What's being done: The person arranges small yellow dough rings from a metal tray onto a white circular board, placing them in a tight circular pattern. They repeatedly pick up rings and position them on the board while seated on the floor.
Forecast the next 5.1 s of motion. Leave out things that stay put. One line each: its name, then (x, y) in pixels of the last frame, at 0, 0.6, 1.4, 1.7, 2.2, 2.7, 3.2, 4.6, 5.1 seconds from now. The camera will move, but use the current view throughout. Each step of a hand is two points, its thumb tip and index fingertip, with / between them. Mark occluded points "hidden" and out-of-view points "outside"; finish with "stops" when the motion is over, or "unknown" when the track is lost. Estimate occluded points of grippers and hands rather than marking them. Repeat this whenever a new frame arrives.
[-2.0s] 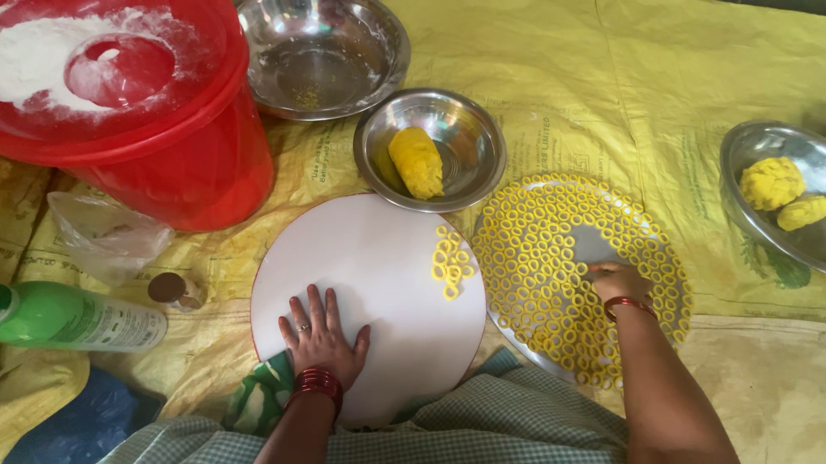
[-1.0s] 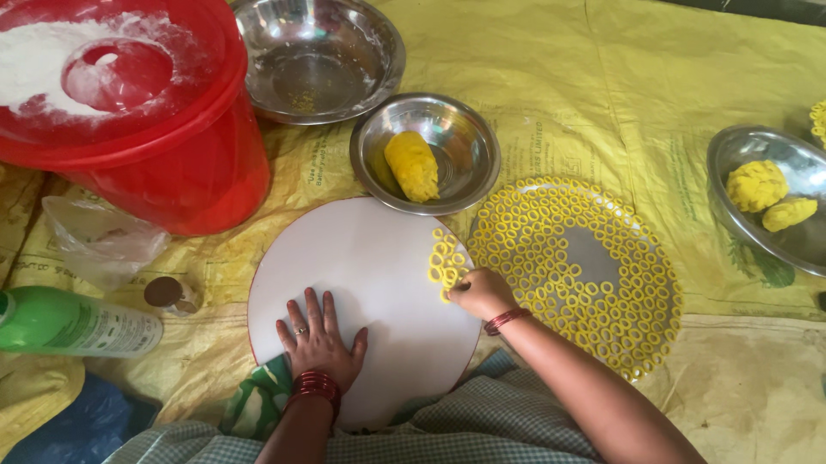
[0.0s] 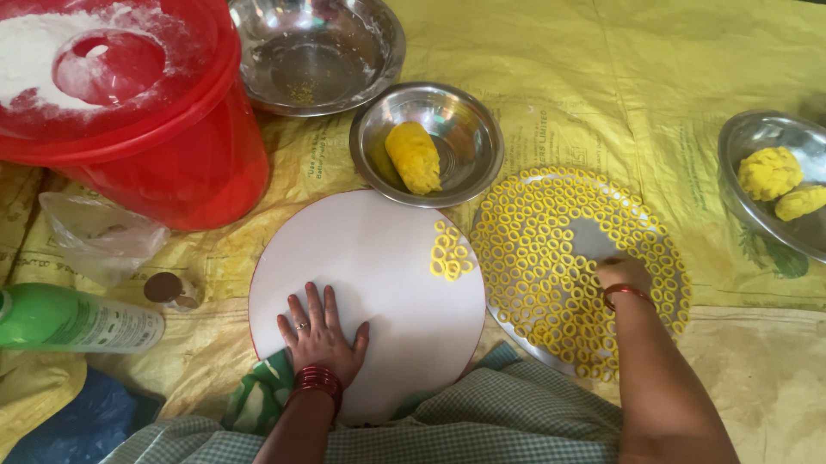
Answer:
yellow dough ring: (466, 266) (466, 266) (467, 269) (558, 246) (617, 267) (609, 265) hidden hidden hidden
right hand: (602, 262)/(606, 261) (567, 250)/(566, 244) (473, 266)/(476, 267) (556, 241)/(564, 244) (615, 261)/(627, 269) (619, 272)/(611, 263) (591, 256)/(586, 243) (631, 261)/(639, 265) (630, 289)/(624, 264)

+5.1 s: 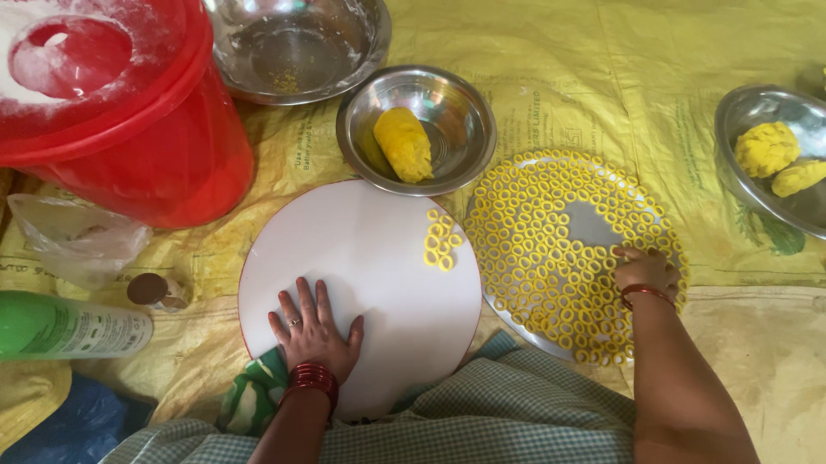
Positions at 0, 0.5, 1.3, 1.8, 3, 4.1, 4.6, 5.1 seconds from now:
yellow dough ring: (445, 262) (445, 262) (447, 267) (551, 235) (591, 245) hidden hidden hidden
yellow dough ring: (456, 240) (456, 240) (456, 240) (456, 240) (456, 240) (531, 225) (584, 237) (577, 240)
right hand: (624, 276)/(618, 251) (565, 231)/(566, 226) (448, 266)/(457, 264) (545, 229)/(554, 229) (602, 268)/(590, 244) (528, 223)/(533, 221) (589, 241)/(587, 232) (590, 262)/(576, 242)

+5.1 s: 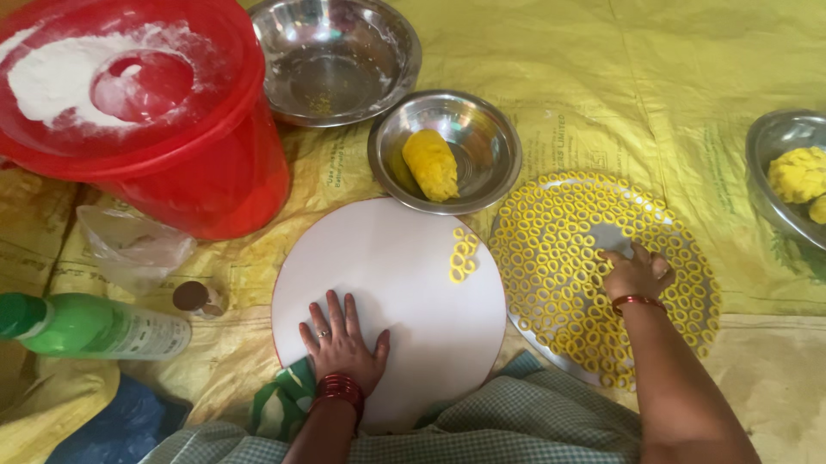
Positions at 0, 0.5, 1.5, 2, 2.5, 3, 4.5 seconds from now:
yellow dough ring: (470, 266) (470, 266) (578, 246) (618, 251) (606, 247) hidden hidden
yellow dough ring: (457, 260) (457, 260) (457, 260) (457, 260) (457, 260) (457, 260) (630, 255)
right hand: (617, 279)/(603, 258) (577, 245)/(577, 235) (572, 244)/(580, 243) (626, 257)/(617, 249) (617, 270)/(609, 247) (611, 261)/(609, 237) (635, 252)/(629, 251)

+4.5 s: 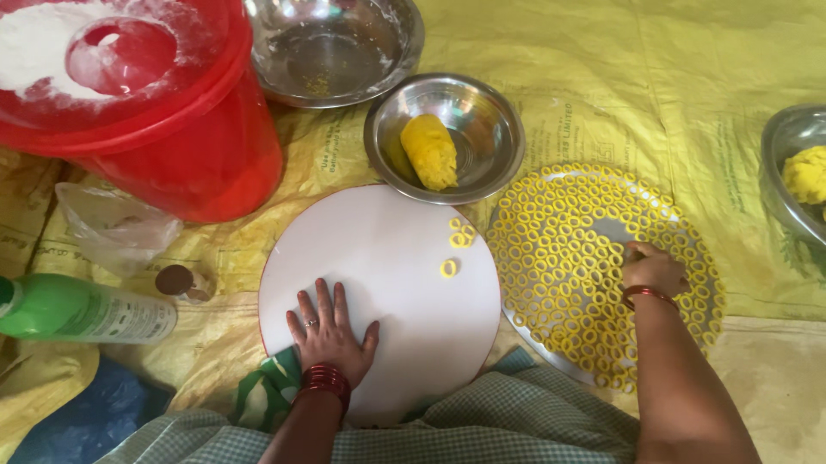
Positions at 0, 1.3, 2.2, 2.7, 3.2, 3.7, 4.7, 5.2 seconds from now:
yellow dough ring: (449, 268) (449, 268) (644, 259) (647, 263) (639, 264) hidden hidden hidden
yellow dough ring: (458, 240) (458, 240) (458, 240) (458, 240) (458, 240) (458, 240) (505, 220) (649, 261)
right hand: (637, 252)/(630, 250) (476, 266)/(478, 261) (639, 251)/(650, 252) (650, 271)/(642, 259) (643, 274)/(637, 260) (486, 244)/(482, 234) (507, 226)/(510, 221) (645, 263)/(650, 260)

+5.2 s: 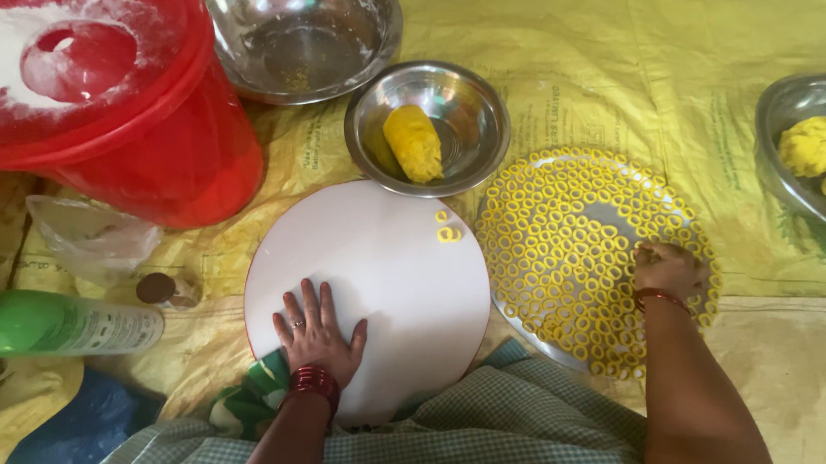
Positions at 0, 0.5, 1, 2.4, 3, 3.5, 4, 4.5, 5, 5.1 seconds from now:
yellow dough ring: (457, 233) (457, 233) (457, 233) (643, 248) (627, 239) hidden hidden hidden hidden hidden
yellow dough ring: (445, 235) (445, 235) (445, 235) (445, 235) (445, 235) (445, 235) (452, 237) (494, 217) (622, 232) (626, 234)
right hand: (638, 253)/(643, 250) (644, 265)/(634, 249) (500, 225)/(498, 221) (647, 249)/(636, 242) (628, 260)/(624, 238) (627, 261)/(628, 235) (466, 240)/(471, 234) (496, 224)/(501, 220) (628, 235)/(622, 230) (634, 243)/(624, 235)

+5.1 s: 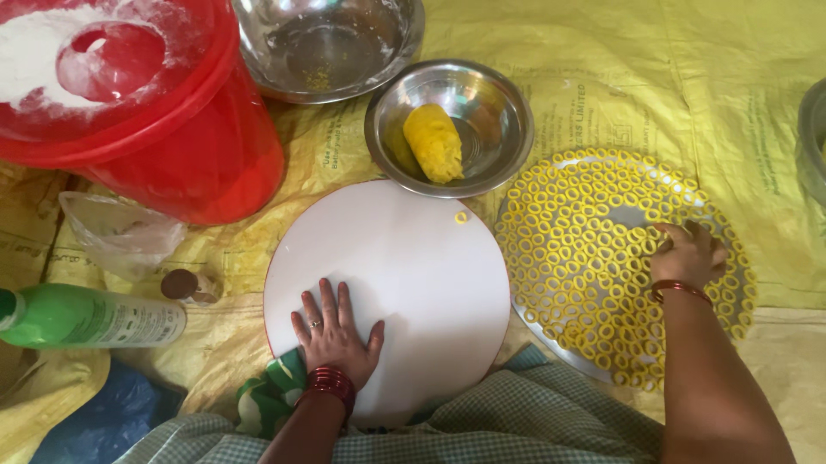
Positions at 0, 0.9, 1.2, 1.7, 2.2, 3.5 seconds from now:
yellow dough ring: (657, 235) (640, 225) hidden hidden hidden hidden
yellow dough ring: (461, 217) (461, 217) (461, 217) (460, 219) (479, 212) (636, 229)
right hand: (665, 244)/(654, 235) (645, 256)/(643, 224) (650, 254)/(651, 220) (466, 225)/(467, 217) (483, 219)/(486, 217) (649, 244)/(636, 230)

